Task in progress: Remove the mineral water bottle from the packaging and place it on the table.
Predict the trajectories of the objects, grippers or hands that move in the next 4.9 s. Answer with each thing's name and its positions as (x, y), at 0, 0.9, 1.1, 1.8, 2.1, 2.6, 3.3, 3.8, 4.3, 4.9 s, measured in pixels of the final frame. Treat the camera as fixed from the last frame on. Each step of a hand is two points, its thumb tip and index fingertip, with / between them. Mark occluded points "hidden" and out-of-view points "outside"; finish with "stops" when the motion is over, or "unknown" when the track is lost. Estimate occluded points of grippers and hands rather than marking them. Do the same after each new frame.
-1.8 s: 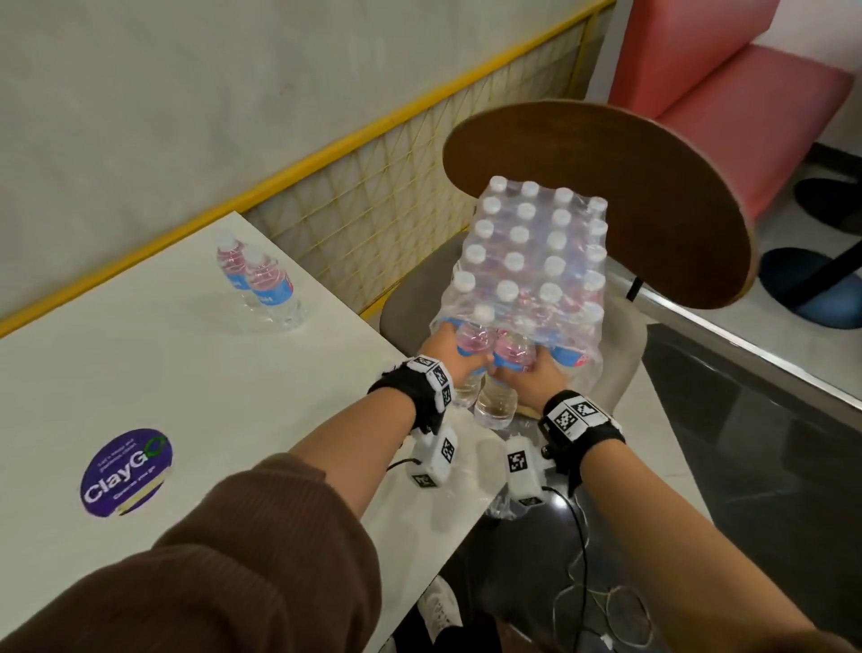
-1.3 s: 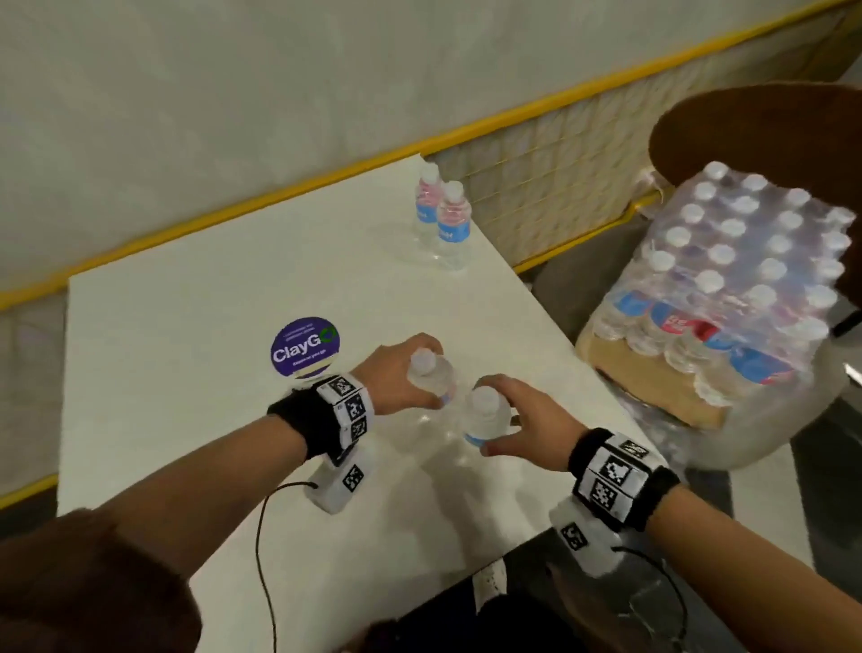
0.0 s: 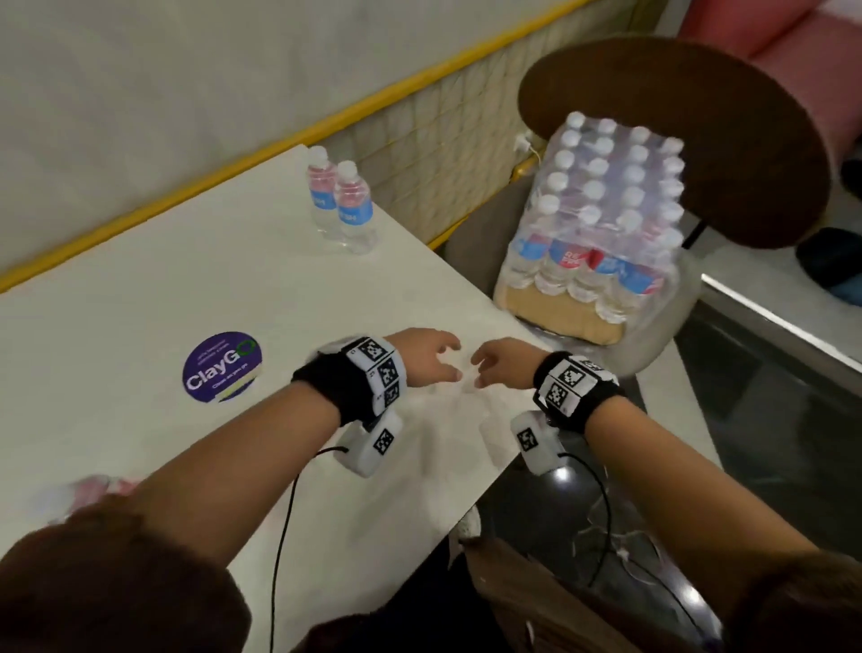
small water bottle: (568, 253) (538, 310) (551, 329) (415, 323) (280, 397) (196, 453) hidden hidden hidden hidden
small water bottle: (602, 264) (602, 264) (603, 262) (535, 284) (370, 400) (245, 453) stops
small water bottle: (532, 244) (532, 244) (532, 244) (532, 244) (532, 244) (532, 244) (532, 244) (543, 258) (524, 274) (319, 380)
small water bottle: (638, 279) (638, 279) (638, 279) (638, 279) (638, 279) (638, 279) (638, 279) (638, 279) (640, 276) (537, 309)
left hand: (462, 373)/(457, 344) (551, 290)/(552, 271) (535, 355)/(531, 316) (413, 335)/(405, 311) (283, 396)/(288, 361) (243, 377)/(242, 366) (534, 274)/(544, 226) (549, 288)/(543, 216) (544, 291)/(523, 259) (344, 375)/(328, 357)
right hand: (474, 385)/(475, 363) (560, 266)/(558, 266) (589, 269)/(597, 262) (527, 281)/(534, 255) (362, 421)/(357, 372) (267, 461)/(264, 394) (550, 278)/(561, 250) (540, 251)/(547, 233) (601, 279)/(647, 289) (509, 339)/(521, 307)

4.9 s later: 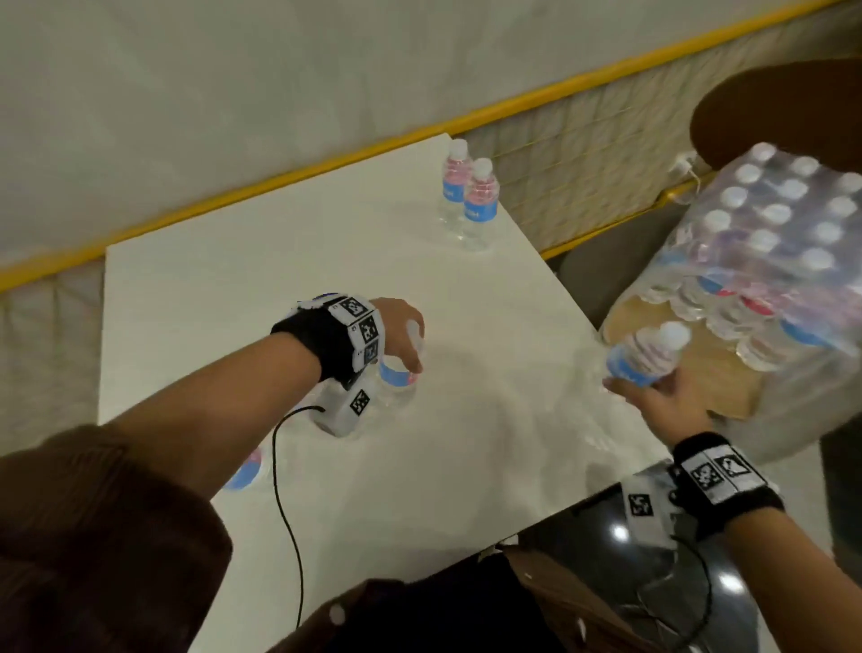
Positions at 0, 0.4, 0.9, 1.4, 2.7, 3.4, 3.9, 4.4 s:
small water bottle: (400, 364) (342, 367) (338, 369) hidden hidden hidden hidden hidden
small water bottle: (644, 357) (371, 455) (311, 464) stops
small water bottle: hidden hidden (705, 286) (705, 286) (621, 340) (386, 358) hidden hidden
small water bottle: hidden hidden (752, 303) (752, 303) (766, 297) (433, 414) (361, 431) (361, 431)
left hand: (423, 367)/(413, 344) (334, 356)/(351, 325) (344, 358)/(344, 346) (609, 370)/(606, 339) (649, 366)/(649, 329) (380, 361)/(399, 341) (439, 338)/(442, 313) (641, 354)/(659, 308)
right hand: (601, 380)/(626, 350) (375, 493)/(357, 428) (364, 478)/(367, 434) (595, 380)/(594, 369) (760, 303)/(773, 301) (431, 436)/(413, 393) (383, 439)/(375, 383) (661, 359)/(696, 338)

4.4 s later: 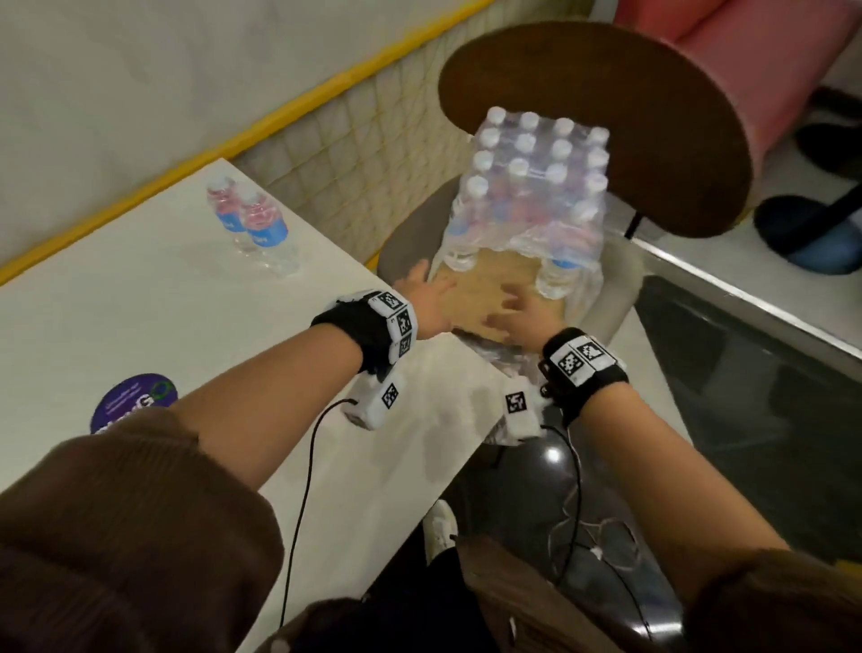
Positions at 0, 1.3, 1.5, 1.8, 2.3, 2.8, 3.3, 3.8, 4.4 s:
small water bottle: (567, 252) (396, 368) (346, 379) (267, 408) (236, 432) hidden hidden hidden hidden
small water bottle: (466, 225) (466, 225) (483, 232) (440, 331) (233, 558) (194, 571) stops
small water bottle: hidden hidden hidden hidden hidden (507, 208) (507, 208) (512, 202) (462, 282)
left hand: (453, 325)/(457, 277) (418, 350)/(412, 328) (361, 368)/(361, 340) (265, 402)/(276, 370) (204, 437)/(222, 410) (311, 376)/(307, 347) (453, 307)/(454, 267) (467, 280)/(448, 230) (470, 309)/(465, 266)
right hand: (473, 322)/(499, 291) (502, 260)/(502, 225) (482, 257)/(491, 242) (428, 347)/(431, 301) (234, 601)/(181, 559) (248, 582)/(211, 518) (468, 337)/(467, 311) (512, 215)/(528, 192) (529, 233)/(538, 232)

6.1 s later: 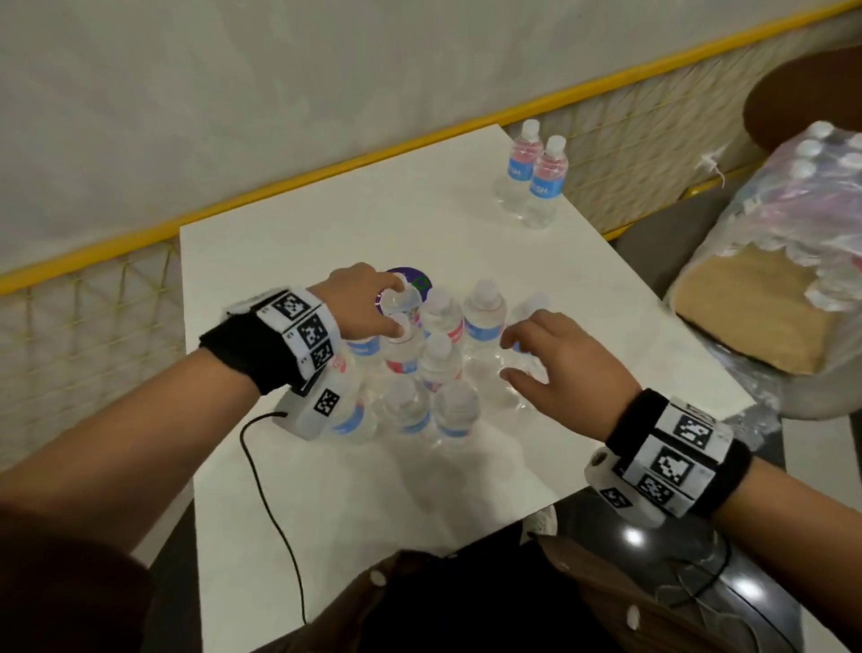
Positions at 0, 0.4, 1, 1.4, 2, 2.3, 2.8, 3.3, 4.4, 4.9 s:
small water bottle: (333, 364) (317, 363) (271, 370) (269, 378) stops
small water bottle: (343, 411) (343, 411) (296, 420) (273, 425) stops
small water bottle: (361, 337) (361, 337) (361, 337) (361, 337) (327, 369) (314, 383) (316, 386) stops
small water bottle: (401, 343) (401, 343) (401, 343) (401, 343) (401, 343) (401, 343) (403, 356) (378, 377) hidden (365, 382)
small water bottle: (407, 405) (407, 405) (407, 405) (407, 405) (342, 448) (277, 480) stops
small water bottle: (439, 364) (439, 364) (439, 364) (439, 364) (439, 364) (439, 364) (439, 364) (439, 364) (387, 436) (316, 450)
small water bottle: (457, 411) (457, 411) (457, 411) (457, 411) (457, 411) (457, 411) (457, 411) (457, 411) (441, 451) (349, 472)
left hand: (406, 328)/(401, 285) (336, 354)/(333, 331) (291, 370)/(307, 361) (330, 325)/(325, 281) (326, 357)/(338, 337) (305, 368)/(333, 352) (423, 343)/(422, 312) (363, 361)/(392, 356) (390, 419)/(411, 402) (326, 428)/(355, 402)
right hand: (503, 375)/(503, 347) (399, 398)/(388, 373) (276, 410)/(271, 400) (356, 390)/(343, 352) (325, 449)/(329, 421) (260, 481)/(259, 459) (413, 374)/(429, 322) (408, 401)/(417, 347) (421, 463)/(436, 419) (332, 501)/(334, 448)

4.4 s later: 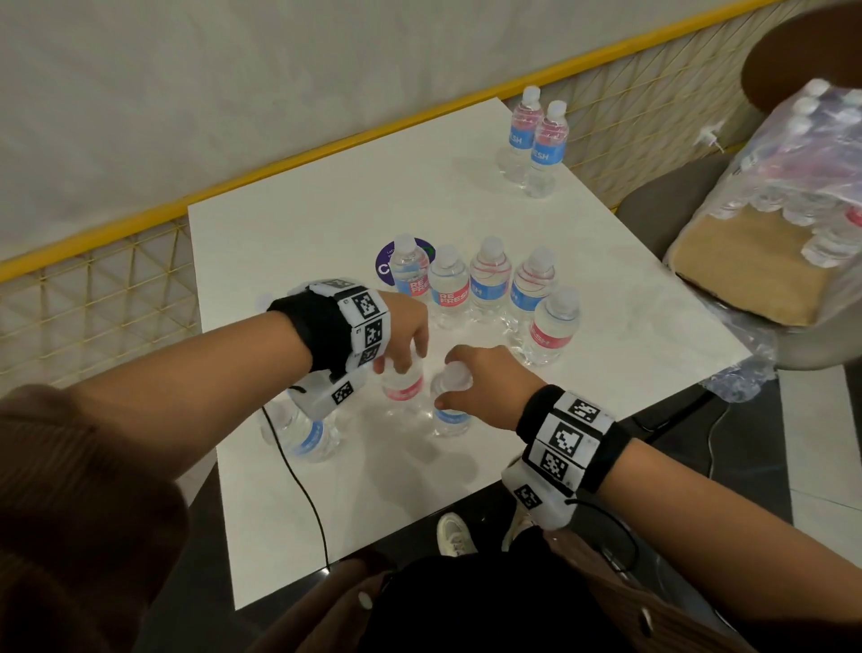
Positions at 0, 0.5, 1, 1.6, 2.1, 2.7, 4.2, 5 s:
small water bottle: (409, 272) (409, 272) (413, 277) (345, 292) (339, 297) hidden hidden hidden
small water bottle: (448, 284) (448, 284) (446, 284) (425, 341) (388, 373) (388, 373) (388, 373) hidden
small water bottle: (401, 381) (335, 394) (337, 383) (337, 383) (337, 383) (337, 383) (337, 383) hidden
small water bottle: (451, 400) (366, 421) (373, 422) (373, 422) (373, 422) (373, 422) (373, 422) hidden
small water bottle: (531, 285) (531, 285) (531, 285) (531, 285) (531, 285) (527, 287) (416, 313) hidden
small water bottle: (551, 326) (551, 326) (551, 326) (551, 326) (551, 326) (551, 326) (447, 367) hidden
left hand: (403, 365)/(422, 353) (344, 373)/(369, 353) (418, 261)/(420, 230) (319, 285)/(339, 275) (367, 273)/(382, 257) (483, 263)/(473, 252) (418, 292)/(432, 285) (707, 258)/(701, 242)
right hand: (434, 403)/(447, 366) (352, 439)/(351, 394) (435, 278)/(445, 224) (424, 323)/(411, 312) (386, 361)/(371, 326) (529, 266)/(529, 247) (446, 365)/(435, 340) (701, 308)/(699, 296)

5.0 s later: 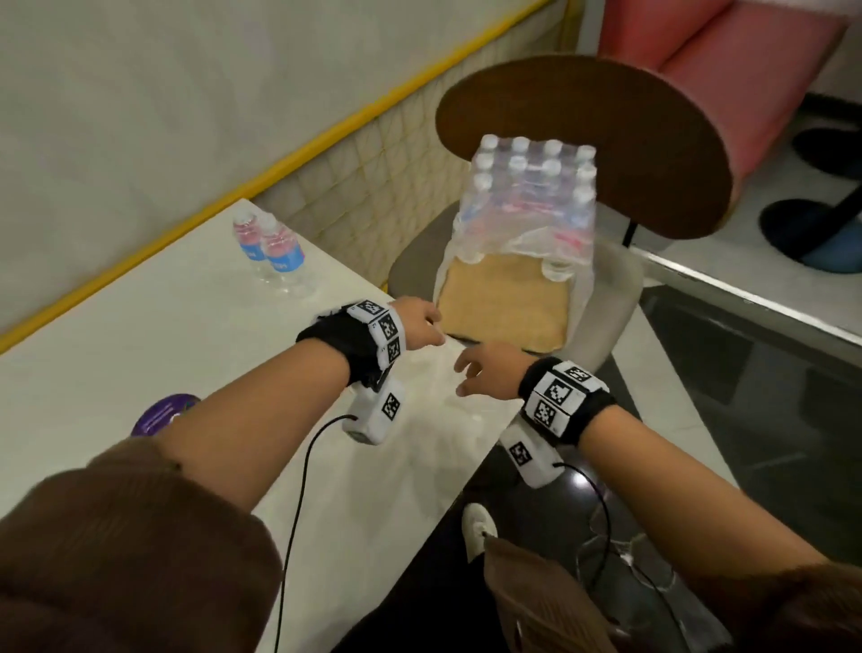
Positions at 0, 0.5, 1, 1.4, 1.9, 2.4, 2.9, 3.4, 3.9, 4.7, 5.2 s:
small water bottle: (568, 236) (568, 236) (525, 249) (468, 307) (471, 303) (471, 299) (401, 307) (214, 445) (183, 478) hidden hidden
small water bottle: (474, 218) (474, 218) (474, 218) (474, 218) (478, 216) (497, 241) (490, 327) (273, 500) (208, 531) hidden hidden
left hand: (442, 339)/(439, 317) (483, 255)/(477, 229) (513, 260)/(485, 235) (503, 276)/(488, 274) (501, 275)/(481, 274) (498, 278)/(476, 280) (422, 294)/(405, 289) (229, 441)/(240, 415) (215, 412)/(220, 381) (466, 264)/(454, 246) (471, 257)/(465, 218)
right hand: (454, 389)/(456, 369) (531, 251)/(539, 257) (526, 263)/(531, 250) (504, 263)/(501, 263) (512, 260)/(498, 223) (515, 237)/(514, 231) (481, 330)/(470, 311) (262, 533)/(239, 501) (210, 559)/(194, 498) (500, 264)/(513, 260) (540, 248)/(542, 229)

